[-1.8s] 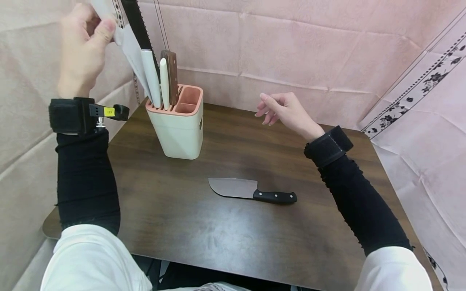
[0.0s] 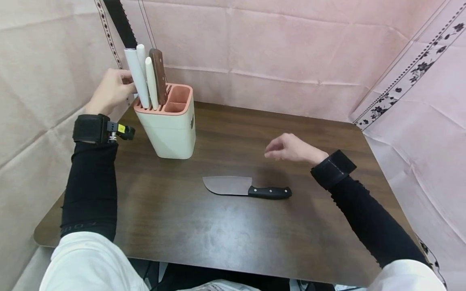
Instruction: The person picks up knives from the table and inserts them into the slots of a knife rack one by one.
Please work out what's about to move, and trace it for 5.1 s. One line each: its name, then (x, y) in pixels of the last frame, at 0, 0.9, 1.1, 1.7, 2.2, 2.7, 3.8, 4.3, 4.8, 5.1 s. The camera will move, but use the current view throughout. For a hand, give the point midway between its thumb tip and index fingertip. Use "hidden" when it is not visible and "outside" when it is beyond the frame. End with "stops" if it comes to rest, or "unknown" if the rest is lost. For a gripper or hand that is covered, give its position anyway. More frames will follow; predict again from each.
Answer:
black-handled broad knife: (247, 188) (251, 187) (259, 180) (284, 157) (284, 143) (281, 137) (266, 131) (260, 130) (254, 129) (252, 129)
left hand: (140, 80) (126, 72) (125, 70) (130, 51) (177, 75) (203, 87) (219, 99) (225, 103) (229, 106) (231, 107)
right hand: (265, 155) (287, 189) (296, 179) (308, 132) (296, 107) (291, 96) (275, 89) (269, 87) (262, 86) (259, 85)

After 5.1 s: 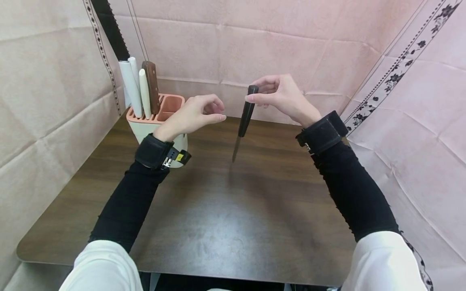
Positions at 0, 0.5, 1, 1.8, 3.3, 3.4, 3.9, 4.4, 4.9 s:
black-handled broad knife: (241, 133) (236, 133) (235, 133) (214, 112) (142, 64) (137, 63) (109, 57) (106, 60) (118, 75)
left hand: (222, 115) (227, 120) (237, 125) (215, 105) (138, 43) (133, 41) (102, 32) (100, 40) (117, 65)
right hand: (247, 94) (241, 93) (239, 94) (252, 96) (252, 106) (251, 105) (250, 104) (249, 106) (249, 110)

